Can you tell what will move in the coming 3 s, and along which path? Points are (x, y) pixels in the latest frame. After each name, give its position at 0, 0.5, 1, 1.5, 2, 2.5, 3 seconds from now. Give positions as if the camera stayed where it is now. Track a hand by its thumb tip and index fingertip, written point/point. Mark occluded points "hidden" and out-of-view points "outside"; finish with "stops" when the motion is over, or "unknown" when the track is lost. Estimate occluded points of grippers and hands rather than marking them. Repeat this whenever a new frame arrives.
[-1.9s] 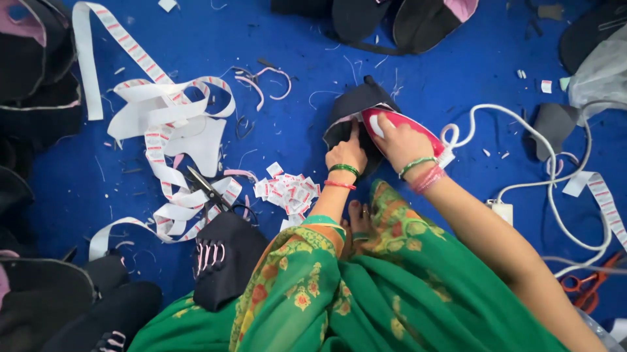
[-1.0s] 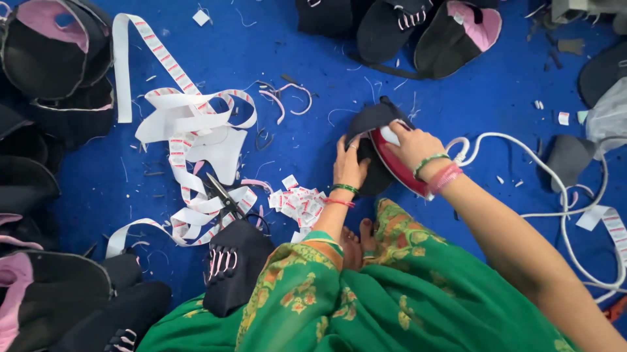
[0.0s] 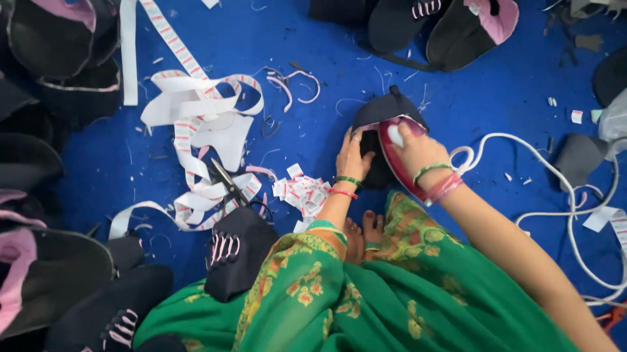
red and white electric iron: (407, 158) (405, 157) (407, 154) (411, 150) (432, 161) (411, 151) (493, 205)
black shoe upper with pink lining: (380, 127) (381, 127) (379, 128) (385, 128) (386, 131) (381, 124) (346, 96)
left hand: (372, 153)/(361, 126) (372, 155)/(362, 127) (373, 149)/(364, 120) (373, 152)/(366, 121) (373, 150)/(364, 119) (372, 153)/(363, 121) (320, 94)/(330, 66)
right hand: (391, 147)/(400, 128) (392, 136)/(401, 120) (393, 134)/(401, 113) (394, 130)/(404, 114) (413, 142)/(426, 122) (396, 129)/(406, 113) (486, 178)/(499, 177)

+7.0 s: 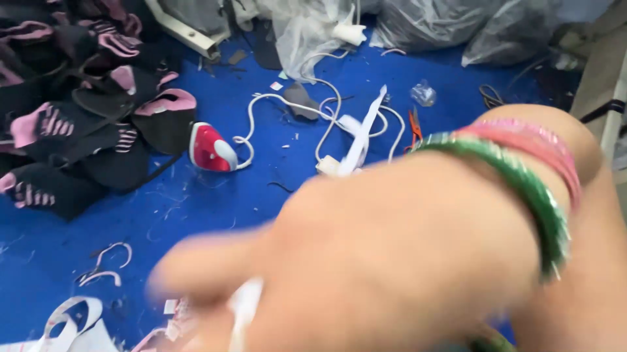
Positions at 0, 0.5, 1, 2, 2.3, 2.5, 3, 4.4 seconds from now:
long white printed label strip: (245, 303) (217, 255) outside outside outside outside outside outside
right hand: (314, 322)/(216, 318) (330, 48)/(300, 49) (159, 274)/(126, 291) (168, 317)/(158, 324) (164, 303)/(162, 310) (161, 303)/(160, 310) outside (273, 311)/(263, 317)

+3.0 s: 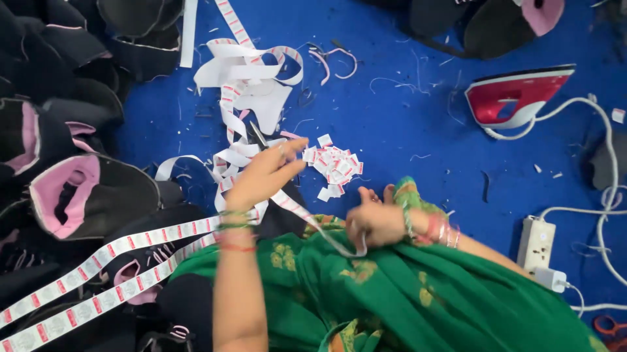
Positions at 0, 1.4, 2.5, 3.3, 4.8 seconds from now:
long white printed label strip: (284, 200) (302, 190) (200, 227) (200, 227) (392, 154)
black scissors: (261, 140) (261, 140) (267, 169) (264, 140) (458, 148)
pile of cut white labels: (333, 165) (333, 165) (322, 172) (318, 164) (318, 164)
left hand: (304, 172)/(307, 149) (362, 211)/(369, 205) (271, 146)/(251, 144) (283, 133)/(273, 137) (429, 137)/(435, 131)
right hand: (366, 241)/(359, 241) (392, 215)/(382, 207) (334, 163)/(321, 139) (453, 231)/(451, 206) (453, 182)/(457, 176)

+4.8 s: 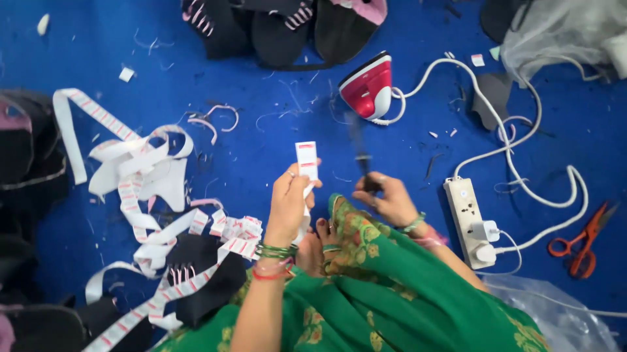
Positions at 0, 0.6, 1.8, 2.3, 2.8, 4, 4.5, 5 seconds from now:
long white printed label strip: (306, 186) (316, 199) (251, 249) (242, 249) (255, 246) (248, 249) (251, 243) (249, 238)
black scissors: (362, 156) (412, 101) (376, 193) (374, 191) (405, 177) (377, 189) (382, 189) (397, 180)
left hand: (308, 173)/(313, 163) (296, 228)/(287, 220) (357, 167)/(356, 166) (360, 170)/(359, 169) (370, 206)/(368, 202) (355, 169)/(355, 168) (359, 175)/(359, 173) (343, 169)/(345, 165)
right hand: (357, 196)/(359, 190) (348, 172)/(361, 158) (375, 226)/(371, 227) (376, 223)/(371, 224) (385, 203)/(386, 209) (383, 225)/(383, 220) (389, 216)/(384, 221) (397, 196)/(386, 206)

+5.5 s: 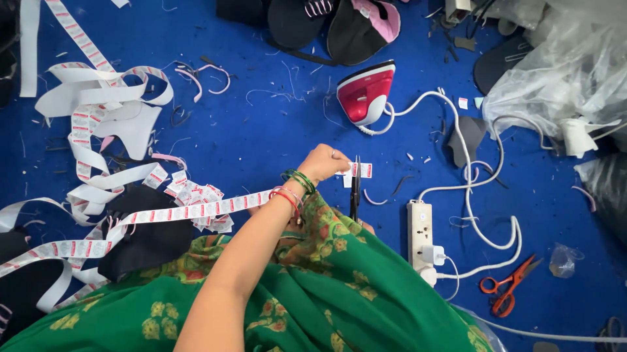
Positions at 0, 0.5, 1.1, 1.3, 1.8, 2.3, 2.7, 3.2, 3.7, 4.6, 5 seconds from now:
long white printed label strip: (225, 206) (232, 218) (226, 208) (226, 208) (229, 210) (222, 213) (215, 202) (218, 202) (213, 204) (217, 199) (218, 201)
black scissors: (356, 193) (394, 188) (355, 190) (356, 189) (357, 191) (408, 168) (362, 190) (375, 191) (382, 196) (401, 186) (372, 196)
left hand: (348, 166)/(349, 164) (351, 202)/(351, 199) (346, 160)/(349, 159) (348, 161)/(353, 159) (351, 161)/(356, 159) (349, 176)/(349, 175) (356, 158)/(356, 157) (356, 177)/(355, 175) (341, 159)/(345, 157) (358, 199)/(359, 199) (350, 154)/(354, 152)
right hand: (367, 220)/(359, 225) (367, 206)/(366, 211) (374, 210)/(371, 212) (367, 211)/(365, 211) (356, 224)/(357, 221) (382, 186)/(376, 190) (359, 216)/(351, 217) (356, 218)/(358, 217) (370, 222)/(363, 222) (378, 205)/(376, 207) (373, 214)/(361, 219)

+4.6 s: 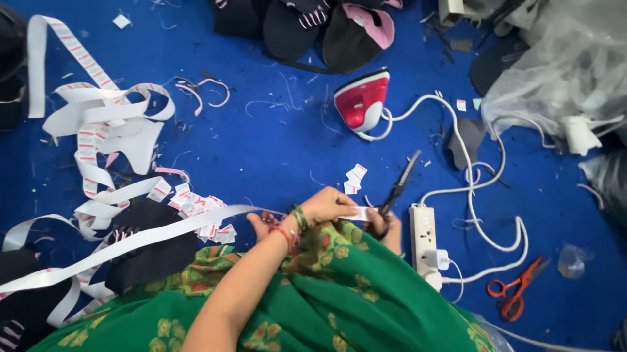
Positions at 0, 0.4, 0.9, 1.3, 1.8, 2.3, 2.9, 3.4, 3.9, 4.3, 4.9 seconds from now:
black scissors: (395, 194) (367, 205) (356, 198) (359, 199) (402, 194) (356, 197) (413, 179) (357, 197) (371, 197) (398, 194) (357, 202)
left hand: (353, 209)/(354, 209) (342, 165)/(346, 163) (346, 171)/(352, 170) (346, 185)/(348, 182) (344, 183)/(346, 182) (350, 169)/(351, 168) (348, 189)/(349, 189) (350, 168)/(355, 165) (352, 187)/(353, 185) (342, 179)/(347, 175) (352, 172)/(357, 169)
right hand: (374, 213)/(372, 216) (369, 223)/(358, 228) (348, 231)/(345, 227) (357, 228)/(358, 235) (383, 210)/(370, 217) (348, 236)/(346, 232) (389, 197)/(381, 202) (355, 228)/(347, 230) (354, 228)/(358, 231) (391, 210)/(377, 214) (351, 235)/(346, 238)

